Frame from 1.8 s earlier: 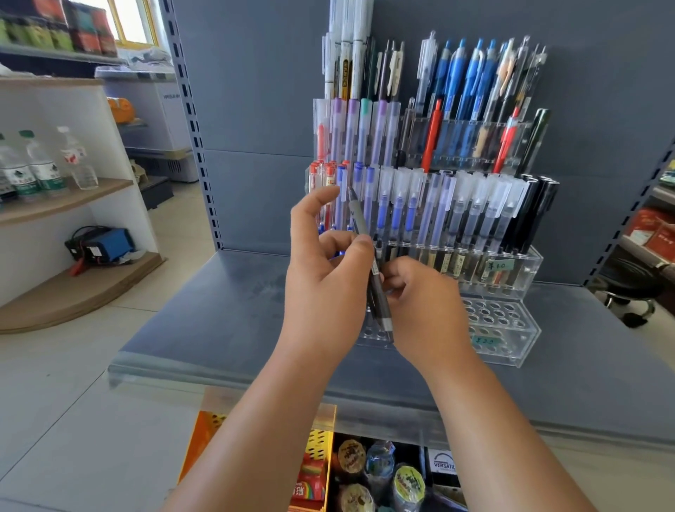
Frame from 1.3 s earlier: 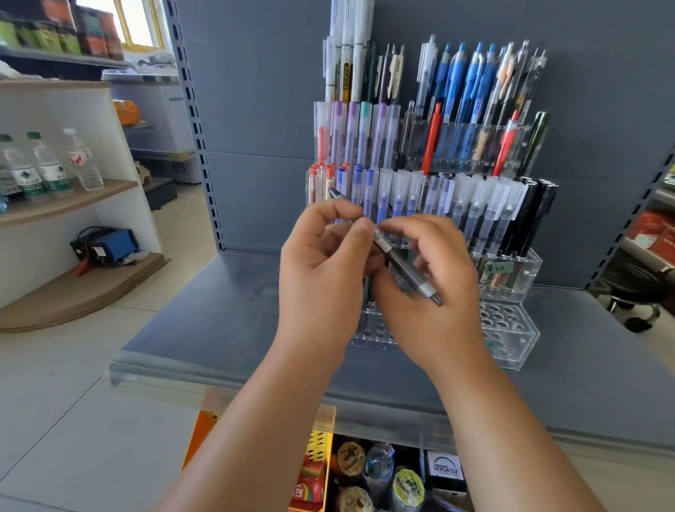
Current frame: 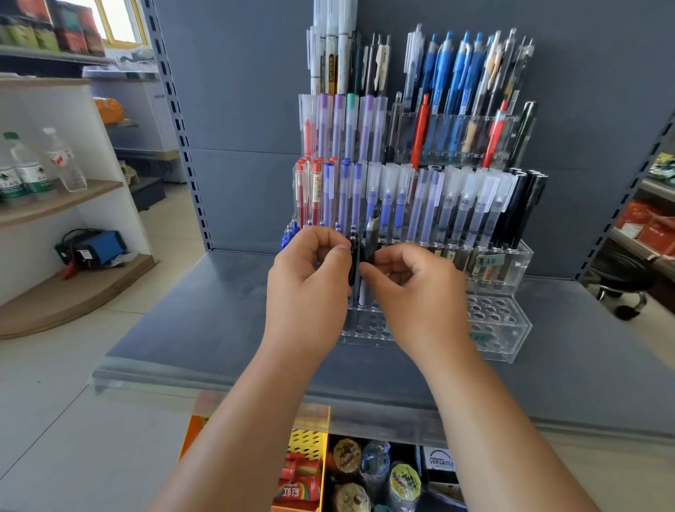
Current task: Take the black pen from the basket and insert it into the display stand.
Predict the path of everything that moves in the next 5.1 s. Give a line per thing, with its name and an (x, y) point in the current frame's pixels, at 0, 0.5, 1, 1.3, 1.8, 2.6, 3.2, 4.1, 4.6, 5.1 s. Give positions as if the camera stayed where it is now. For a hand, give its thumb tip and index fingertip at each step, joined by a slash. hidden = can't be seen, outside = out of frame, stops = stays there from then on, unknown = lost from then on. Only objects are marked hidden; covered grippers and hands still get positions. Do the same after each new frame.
black pen with grey grip: (368, 257) (363, 274) (363, 280) (365, 279) (365, 279) hidden hidden hidden hidden hidden
left hand: (335, 250)/(349, 256) (340, 254)/(353, 258) (339, 260)/(355, 262) (338, 265)/(354, 266) (337, 331)/(354, 341) outside outside outside outside outside
right hand: (362, 262)/(369, 260) (354, 284)/(364, 280) (350, 292)/(364, 280) (359, 284)/(371, 263) (391, 338)/(374, 322) outside outside outside outside outside

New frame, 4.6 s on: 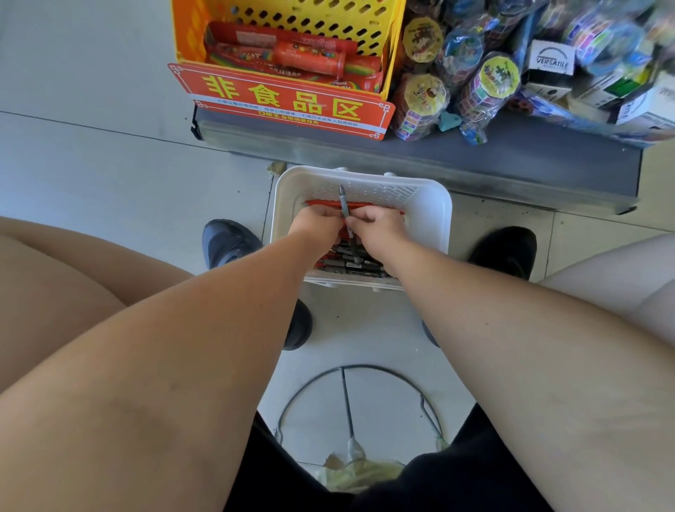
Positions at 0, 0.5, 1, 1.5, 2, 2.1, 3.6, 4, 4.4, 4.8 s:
black pen with grey grip: (348, 224) (331, 230) (332, 228) (334, 226) (336, 231) (337, 234) (335, 224) stops
black pen with grey grip: hidden hidden hidden hidden (364, 236) (363, 237) (341, 226) stops
left hand: (339, 219)/(349, 219) (338, 228)/(337, 226) stops
right hand: (346, 215)/(343, 214) (346, 223)/(339, 226) (372, 258)/(369, 251) (383, 262)/(374, 260) (365, 244)/(363, 237) (361, 244)/(359, 238) (379, 256)/(372, 247) (371, 233)/(368, 231) (356, 225)/(355, 229) (356, 221)/(355, 227)

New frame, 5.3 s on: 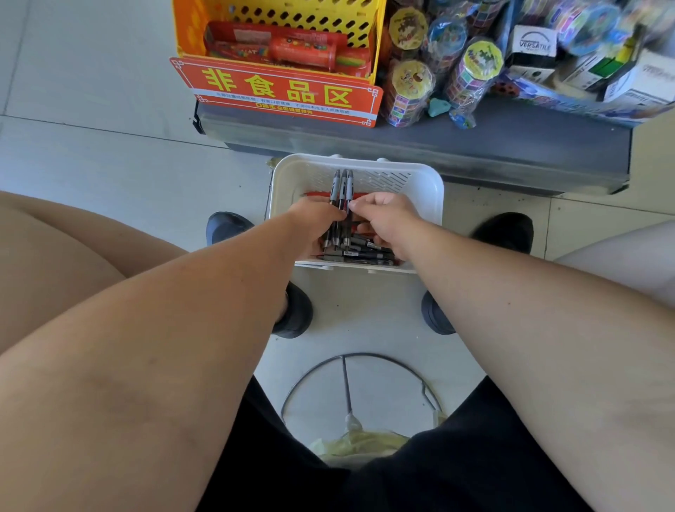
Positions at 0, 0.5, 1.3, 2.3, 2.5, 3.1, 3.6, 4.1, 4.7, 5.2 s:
black pen with grey grip: (333, 209) (336, 199) outside hidden hidden hidden hidden hidden hidden hidden
black pen with grey grip: (341, 209) (346, 200) outside hidden hidden hidden hidden hidden hidden hidden
black pen with grey grip: (348, 209) (353, 200) outside hidden hidden hidden hidden hidden hidden hidden
left hand: (346, 217)/(348, 210) (351, 211)/(353, 206) outside unknown
right hand: (351, 203)/(352, 206) (368, 183)/(365, 189) outside unknown

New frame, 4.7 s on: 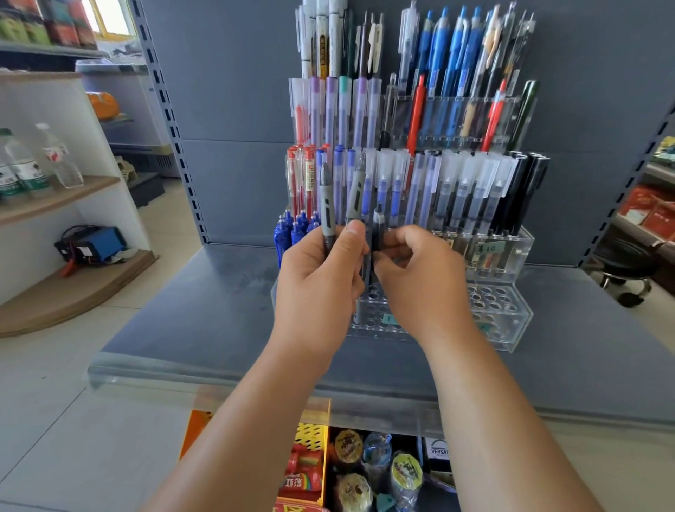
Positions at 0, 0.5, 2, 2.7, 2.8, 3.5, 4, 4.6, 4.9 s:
black pen with grey grip: (328, 227) (328, 229) (293, 215) (301, 214) (309, 216) (332, 225) (346, 233) (340, 263) (339, 242)
black pen with grey grip: (352, 216) (349, 215) (361, 223) (390, 232) (388, 236) (377, 257) (374, 264) hidden hidden
left hand: (351, 226)/(358, 252) (347, 224)/(342, 260) (373, 225)/(362, 210) (345, 225)/(343, 228) (339, 224)/(349, 227) (330, 227)/(362, 226) (340, 233)/(366, 240) (334, 219)/(348, 212) (330, 236)/(349, 241)
right hand: (377, 248)/(375, 244) (373, 256)/(376, 246) (369, 239)/(361, 243) (390, 227)/(387, 228) (386, 232)/(385, 232) (374, 256)/(375, 253) (374, 275)/(376, 275) (349, 254)/(341, 215) (337, 255)/(338, 228)

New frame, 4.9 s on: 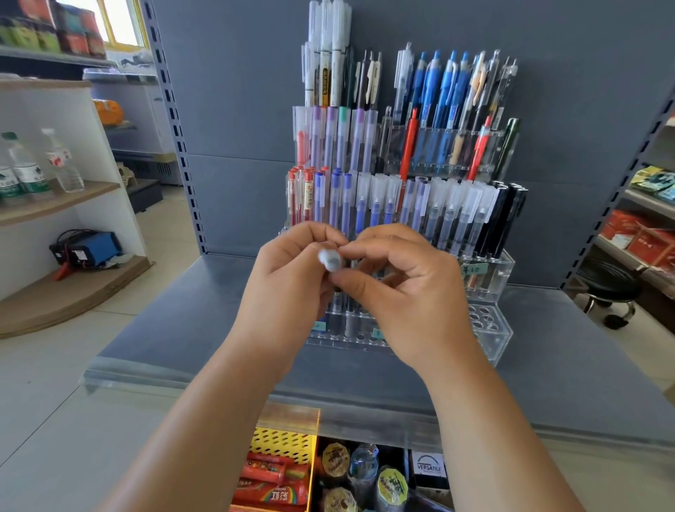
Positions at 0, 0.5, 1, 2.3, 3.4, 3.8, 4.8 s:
black pen with grey grip: (332, 261) (355, 240) (369, 254) (368, 290) hidden hidden hidden
left hand: (325, 254)/(342, 259) (348, 259)/(364, 268) (336, 261)/(353, 268) (346, 319)/(365, 324) outside outside outside
right hand: (330, 272)/(332, 248) (352, 258)/(355, 237) (369, 261)/(365, 251) (364, 331)/(366, 314) outside outside outside

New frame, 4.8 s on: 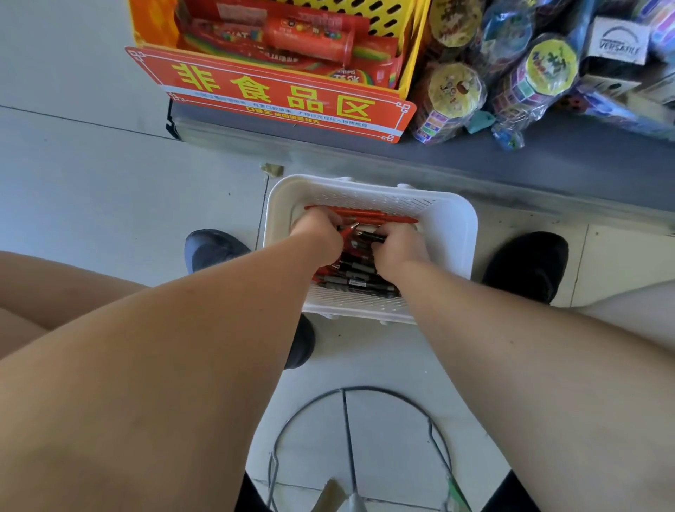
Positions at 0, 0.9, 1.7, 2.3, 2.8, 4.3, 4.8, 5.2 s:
black retractable pen: (369, 236) (369, 240) (349, 227) (342, 227) (336, 226) (333, 245) (337, 246) (328, 248)
black retractable pen: hidden hidden (377, 231) (376, 234) (365, 240) (340, 247) (342, 250) (334, 250)
left hand: (332, 237)/(340, 220) (362, 241)/(367, 238) (339, 229)/(347, 236) unknown
right hand: (378, 242)/(370, 233) (381, 240)/(376, 242) (397, 247)/(394, 230) (395, 251)/(392, 238) (370, 247)/(366, 250) (373, 257)/(366, 260) (382, 275)/(375, 269) (385, 276)/(387, 269)

